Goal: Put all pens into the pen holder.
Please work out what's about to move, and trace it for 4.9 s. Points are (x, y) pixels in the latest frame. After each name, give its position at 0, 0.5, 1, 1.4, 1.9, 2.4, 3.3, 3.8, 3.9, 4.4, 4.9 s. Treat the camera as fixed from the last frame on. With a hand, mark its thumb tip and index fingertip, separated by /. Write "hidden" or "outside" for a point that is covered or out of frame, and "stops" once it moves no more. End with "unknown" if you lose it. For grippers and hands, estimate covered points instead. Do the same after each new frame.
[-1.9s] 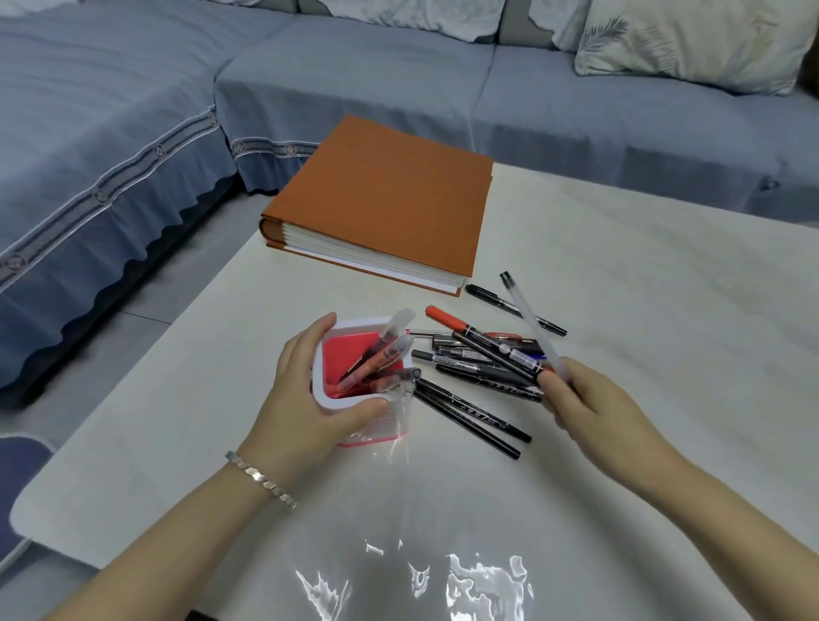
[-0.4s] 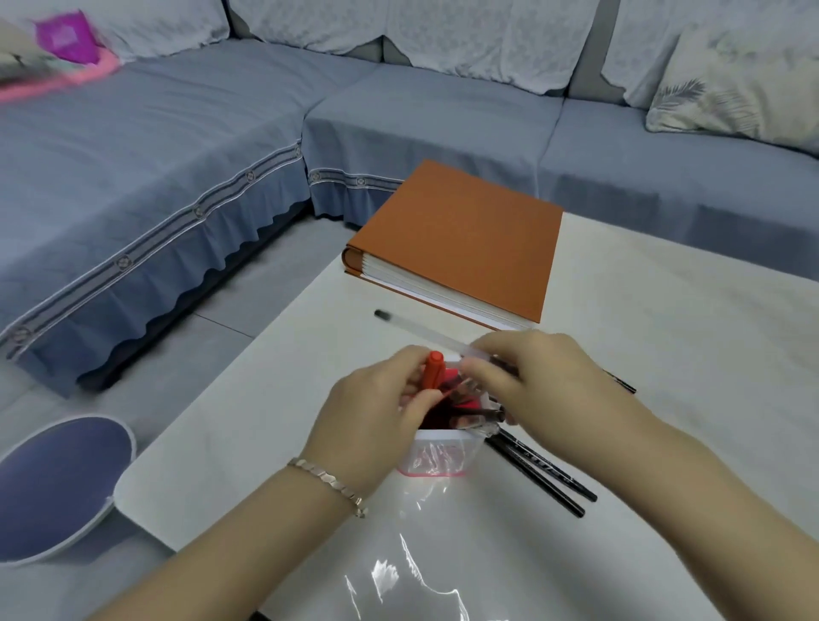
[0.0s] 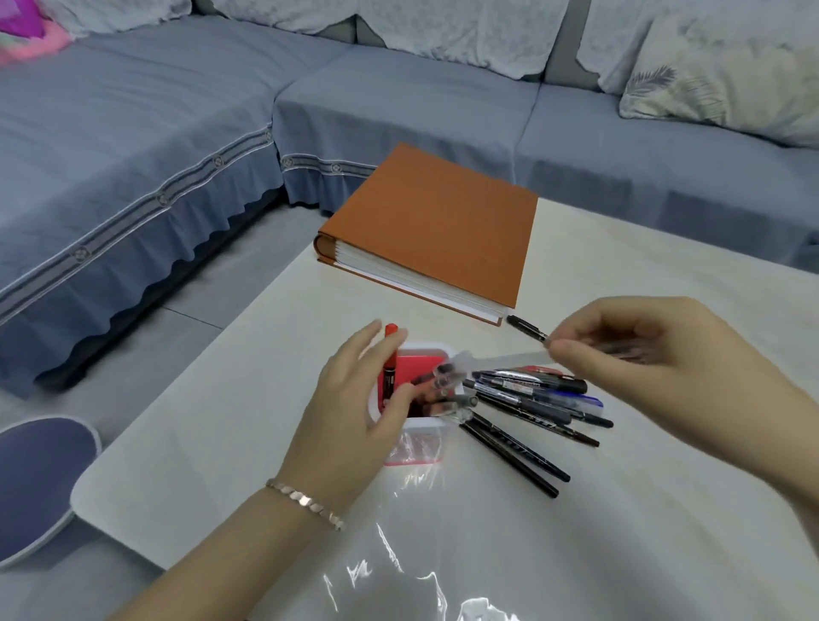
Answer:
translucent white pen: (537, 359) (432, 386) (432, 386) hidden hidden hidden hidden hidden hidden hidden hidden
slim black marker: (511, 461) (511, 461) (523, 429) (530, 370) (392, 342) (402, 356) (424, 388) stops
slim black marker: (521, 448) (521, 448) (529, 422) (537, 369) (501, 347) (436, 372) (458, 385) stops
slim black marker: (540, 421) (540, 421) (540, 421) (540, 421) (540, 421) (540, 421) (521, 422) (534, 375) (525, 375) (409, 299) (407, 374)
gray gel pen: (518, 401) (518, 401) (518, 401) (518, 401) (518, 401) (518, 401) (502, 401) (496, 350) (470, 330) (523, 364) (444, 354)
left hand: (413, 379)/(422, 328) (443, 434)/(396, 327) (454, 426)/(394, 308) (504, 401)/(519, 396) (405, 344)/(411, 307) (426, 378)/(429, 303) (435, 420)/(402, 324) (563, 377)/(502, 357) (567, 365)/(500, 364) (384, 260)/(388, 257) (417, 377)/(426, 339)
right hand: (550, 345)/(542, 362) (534, 391)/(528, 381) (532, 458)/(543, 466) (564, 417)/(547, 442) (456, 322)/(437, 358) (444, 352)/(432, 354) (554, 435)/(546, 420) (529, 420)/(536, 436) (520, 416)/(522, 421) (558, 371)/(553, 374) (425, 351)/(424, 324)

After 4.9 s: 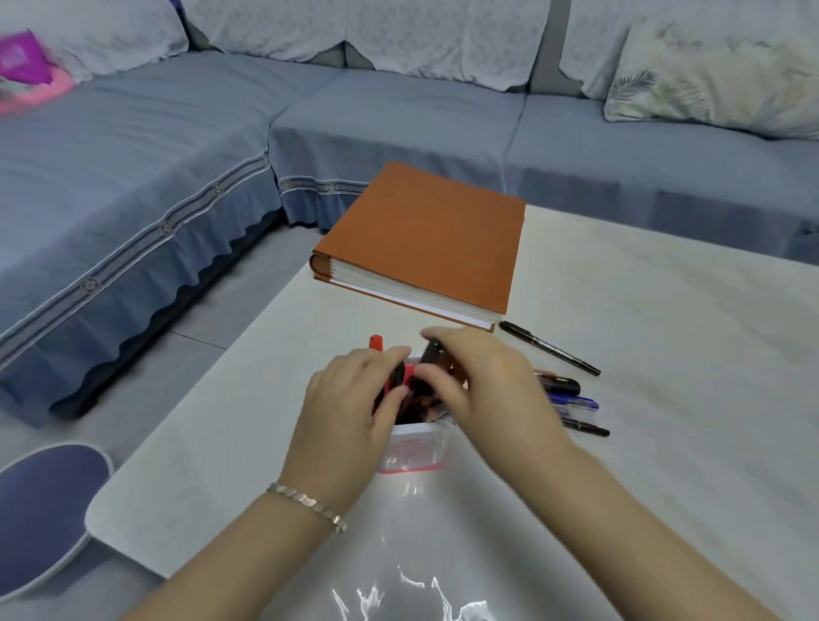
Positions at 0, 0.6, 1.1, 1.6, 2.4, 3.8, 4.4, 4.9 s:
slim black marker: (393, 382) (424, 396) (424, 396) (424, 396) hidden hidden hidden hidden
gray gel pen: (429, 361) (437, 392) (437, 392) hidden hidden hidden hidden hidden
slim black marker: (576, 424) (576, 424) (567, 392) (624, 291) (442, 381) (425, 356) hidden hidden
gray pen with frosted end: (528, 413) (528, 413) (540, 382) (451, 289) (412, 369) (402, 404) stops
blue-capped clear pen: (567, 401) (567, 401) (567, 401) (567, 401) (567, 401) (469, 361) (452, 373) (438, 383)
thick black marker: (557, 384) (557, 384) (557, 384) (557, 384) (557, 384) (502, 352) (423, 363) (412, 375)
red gel pen: (538, 372) (538, 372) (538, 372) (538, 372) (538, 372) (538, 372) (538, 372) (487, 362)
left hand: (406, 384)/(413, 348) (440, 433)/(409, 346) (467, 398)/(437, 300) (423, 327)/(453, 272) (417, 383)/(442, 332) (438, 426)/(413, 351) (444, 432)/(424, 354) (439, 433)/(413, 349)
right hand: (412, 359)/(410, 334) (557, 425)/(549, 399) (553, 406)/(545, 421) (615, 306)/(570, 305) (435, 374)/(439, 319) (492, 353)/(479, 332) (412, 339)/(412, 325) (520, 369)/(513, 357)

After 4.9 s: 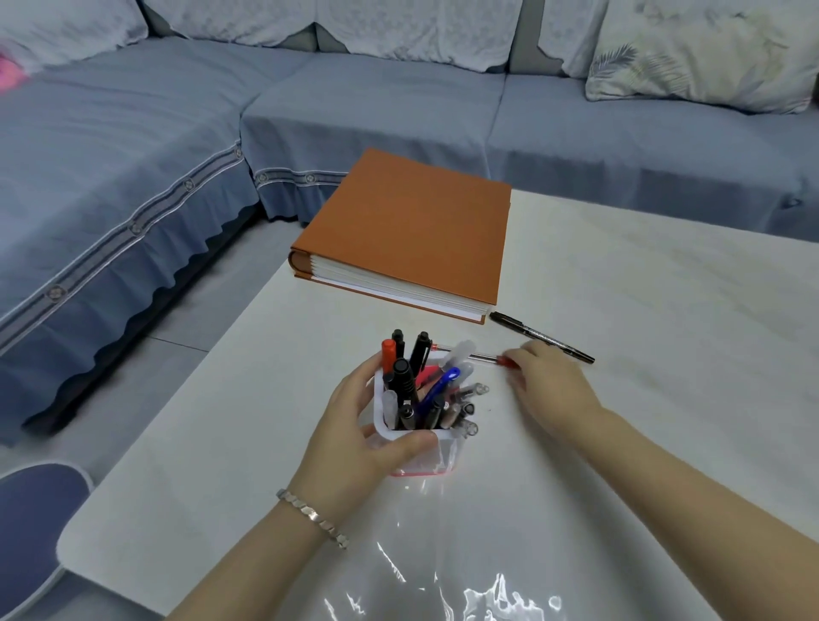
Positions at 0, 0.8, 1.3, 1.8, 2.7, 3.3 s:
white and pink pen holder: (418, 420) (418, 420) (418, 420) (418, 420) (412, 423) (448, 356)
red gel pen: (480, 357) (451, 399) (459, 396) stops
slim black marker: (543, 337) (543, 337) (530, 331) (595, 296) (435, 406) (470, 320)
left hand: (433, 437)/(401, 350) (443, 441)/(408, 353) (438, 436)/(406, 349) (433, 439)/(402, 353) (432, 432)/(405, 349) (448, 356)/(442, 304)
right hand: (514, 362)/(505, 349) (432, 349)/(422, 363) (555, 346)/(542, 315) (553, 324)/(671, 187) (415, 411)/(413, 333) (469, 374)/(463, 326)

